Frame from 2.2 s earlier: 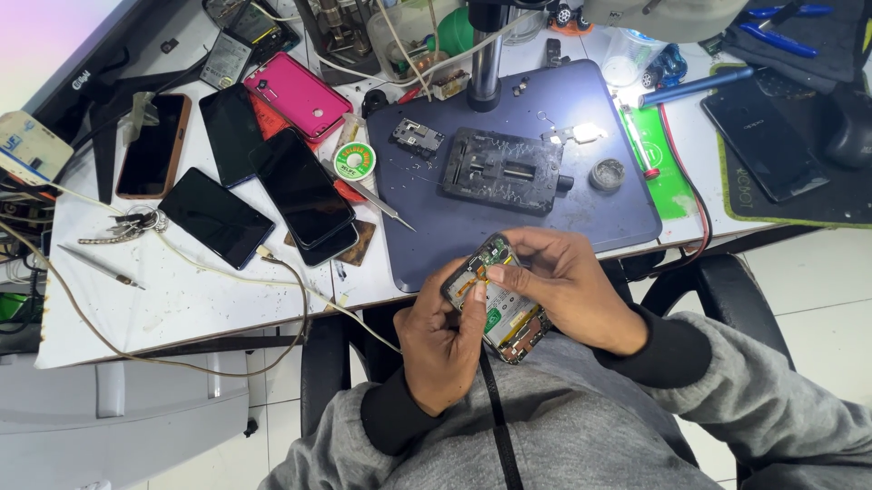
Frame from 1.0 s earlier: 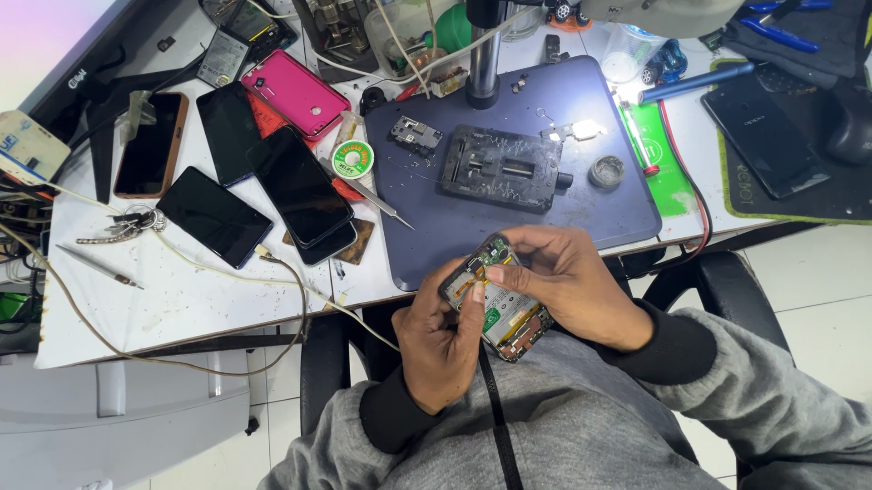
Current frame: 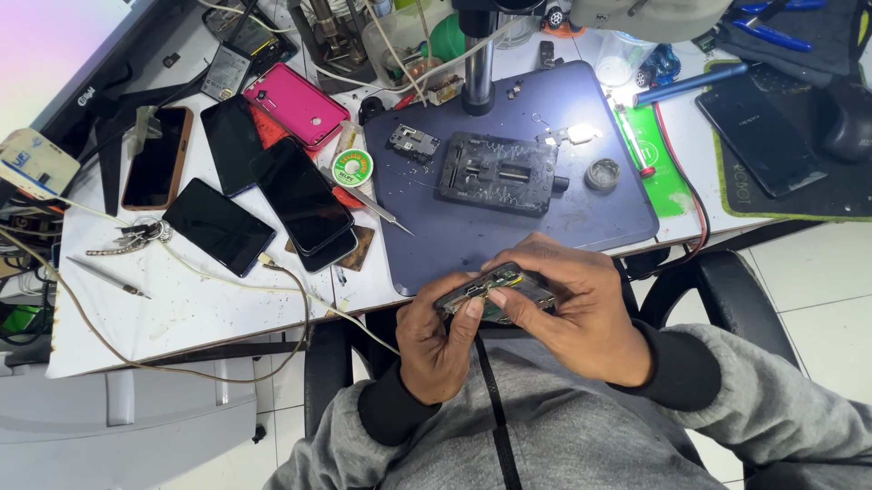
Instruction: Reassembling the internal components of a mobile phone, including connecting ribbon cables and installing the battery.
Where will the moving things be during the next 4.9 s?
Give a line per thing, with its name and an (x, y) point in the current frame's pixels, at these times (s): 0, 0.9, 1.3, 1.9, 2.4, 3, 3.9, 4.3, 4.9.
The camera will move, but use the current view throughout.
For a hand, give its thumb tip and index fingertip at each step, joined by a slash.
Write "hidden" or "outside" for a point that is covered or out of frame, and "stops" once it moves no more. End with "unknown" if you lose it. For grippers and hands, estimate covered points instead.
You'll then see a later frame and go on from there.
opened phone with exposed battery: (493, 293) (494, 293) (494, 294) (492, 295) (467, 264) (527, 241) (518, 198) stops
left hand: (474, 304)/(471, 278) (475, 302)/(470, 276) (476, 302)/(475, 275) (477, 302)/(478, 274) (444, 261)/(435, 245) (505, 260)/(518, 260) (519, 297)/(527, 284) (517, 295)/(523, 286) (516, 293)/(519, 287)
right hand: (490, 291)/(485, 266) (490, 289)/(483, 267) (491, 288)/(480, 263) (491, 281)/(483, 270) (462, 325)/(481, 242) (527, 257)/(522, 217) (542, 291)/(551, 257) stops

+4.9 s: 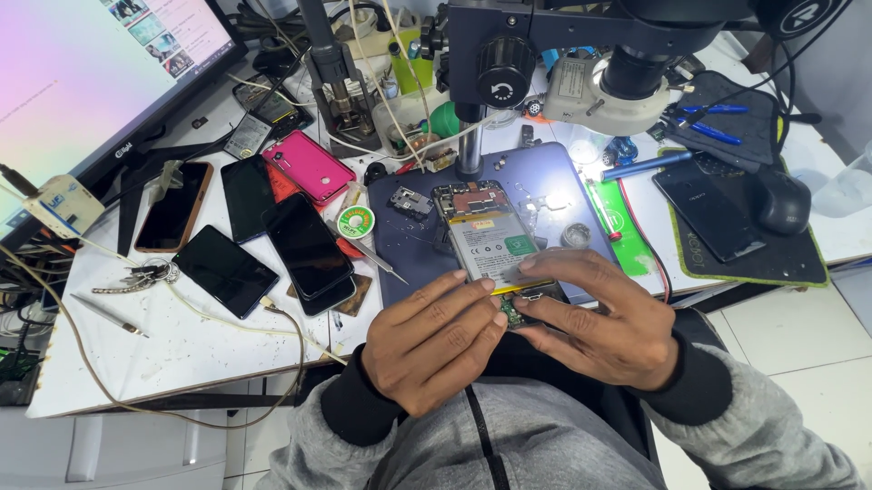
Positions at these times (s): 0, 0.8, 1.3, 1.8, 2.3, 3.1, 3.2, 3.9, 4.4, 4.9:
opened phone with exposed battery: (496, 252) (494, 257) (493, 257) (492, 254) (494, 253) (490, 246) (489, 246) (488, 287) (467, 413) (461, 357)
left hand: (498, 328)/(500, 324) (497, 325)/(500, 322) (501, 322)/(501, 321) (493, 322)/(497, 318) (495, 323)/(497, 321) (494, 335)/(498, 329) (496, 333)/(496, 330) (508, 346)/(514, 336) (500, 383)/(522, 365) (469, 297)/(472, 297)
right hand: (523, 330)/(524, 301) (523, 329)/(526, 303) (522, 330)/(524, 302) (520, 331)/(545, 300) (519, 326)/(525, 300) (521, 318)/(529, 311) (520, 323)/(529, 309) (528, 338)/(540, 314) (524, 378)/(509, 369) (498, 279)/(476, 271)

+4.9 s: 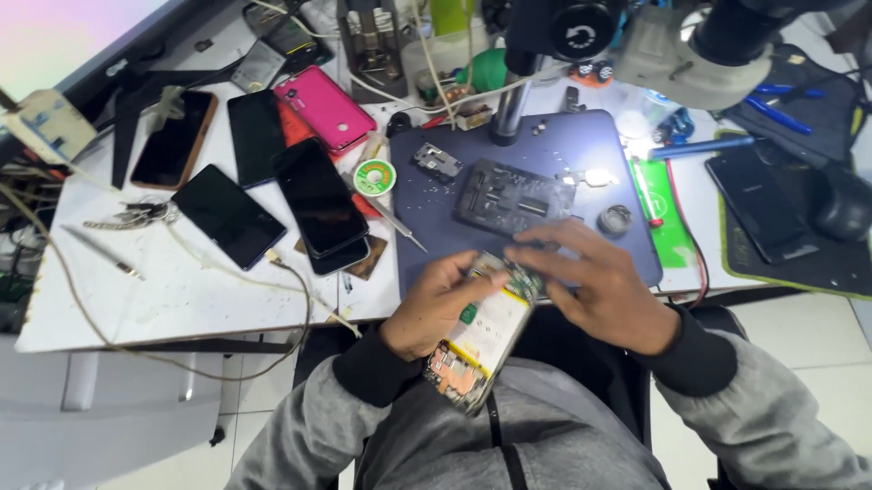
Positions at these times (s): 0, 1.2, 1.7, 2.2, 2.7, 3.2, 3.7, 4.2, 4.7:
opened phone with exposed battery: (482, 331) (495, 327) (511, 345) stops
small black speaker cover with metal plates: (587, 177) (581, 162) (528, 273) (516, 284) stops
left hand: (499, 269)/(499, 269) (498, 285)/(503, 257) (516, 305)/(530, 277) (496, 296)/(499, 240) (485, 281)/(503, 265) (492, 291)/(501, 269) (499, 291)/(504, 265) (496, 289)/(506, 263) (493, 285)/(509, 270)
right hand: (538, 254)/(514, 242) (593, 188)/(592, 172) (515, 268)/(507, 255) (511, 251)/(501, 258) (507, 275)/(499, 283) (521, 291)/(511, 277) (533, 281)/(529, 276) (527, 282)/(523, 275) (530, 276)/(516, 261)

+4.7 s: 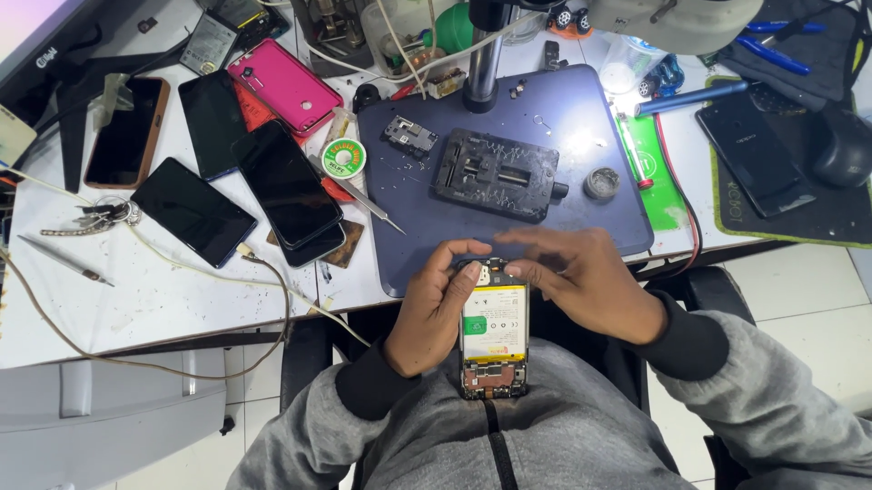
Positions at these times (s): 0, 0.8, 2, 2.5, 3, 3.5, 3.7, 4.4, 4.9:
opened phone with exposed battery: (493, 328) (495, 331) (495, 329) (494, 332) (502, 340) (459, 305) (451, 307) (434, 307) (432, 315)
small black speaker cover with metal plates: (492, 271) (494, 275) (494, 270) (494, 277) (500, 283) (453, 243) (447, 247) (423, 247) (427, 265)
silver screwdriver with red cap: (631, 148) (631, 148) (631, 148) (631, 148) (631, 148) (630, 146) (658, 122) (507, 168) (498, 256)
left hand: (473, 271)/(489, 253) (482, 277)/(492, 256) (486, 279)/(490, 260) (495, 283)/(496, 268) (490, 285)/(494, 296) (452, 245)/(423, 282) (448, 250)/(437, 279) (428, 254)/(429, 267) (437, 275)/(439, 278)
right hand: (511, 259)/(496, 244) (507, 263)/(495, 257) (501, 283)/(494, 259) (503, 283)/(500, 266) (515, 276)/(510, 291) (649, 165)/(655, 172) (681, 133)/(697, 134) (519, 172)/(529, 154) (460, 249)/(493, 287)

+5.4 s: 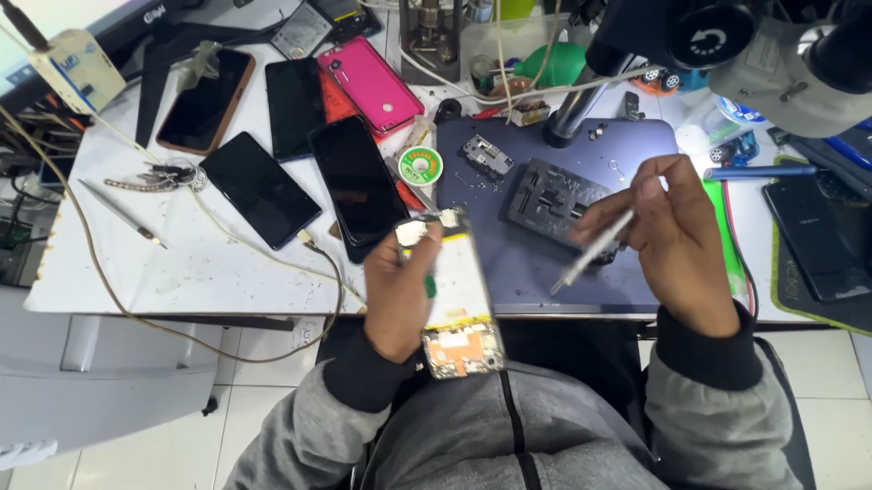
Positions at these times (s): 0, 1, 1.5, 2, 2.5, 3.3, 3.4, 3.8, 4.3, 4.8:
opened phone with exposed battery: (451, 294) (445, 291) (464, 303) (465, 302) (468, 303) stops
small black speaker cover with metal plates: (431, 226) (424, 232) (449, 245) (452, 245) (457, 247) (458, 248) (459, 247) (461, 247) (475, 250) (472, 251)
silver screwdriver with red cap: (602, 242) (508, 191) (543, 229) (536, 228) (530, 238) (493, 234) (488, 234) (521, 212) (511, 168) (528, 220)
left hand: (437, 219)/(434, 244) (424, 231)/(424, 220) (446, 243)/(451, 234) (452, 247)/(457, 237) (456, 252)/(460, 238) (460, 250)/(461, 242) (460, 249)/(462, 241) (462, 250)/(463, 241) (474, 248)/(468, 241) (467, 250)/(465, 236)
right hand: (639, 175)/(634, 177) (486, 191)/(505, 189) (536, 225)/(571, 224) (528, 225)/(559, 224) (511, 244)/(534, 244) (492, 233)/(480, 190) (501, 227)/(479, 185) (506, 206)/(527, 198) (492, 172)/(505, 166) (517, 221)/(544, 216)

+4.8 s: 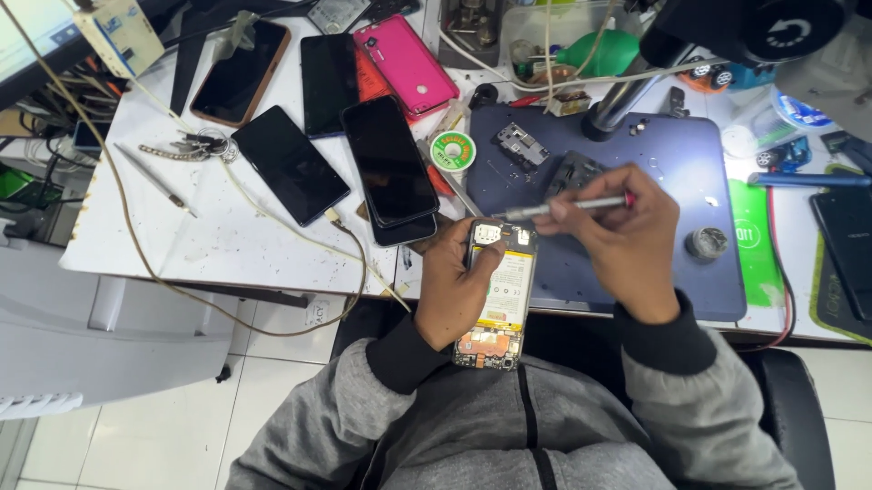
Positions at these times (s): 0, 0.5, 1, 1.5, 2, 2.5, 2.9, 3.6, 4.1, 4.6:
silver screwdriver with red cap: (565, 207) (576, 226) (576, 226) (574, 226) (574, 227) (575, 228) (572, 237) hidden hidden hidden
right hand: (554, 208)/(583, 204) (564, 223)/(588, 223) (567, 223)/(589, 222) (566, 221)/(587, 222) (569, 220)/(587, 222) (565, 222)/(588, 225) (545, 236)/(568, 242) (520, 222)/(510, 183) (523, 223)/(509, 177) (522, 233)/(537, 208)

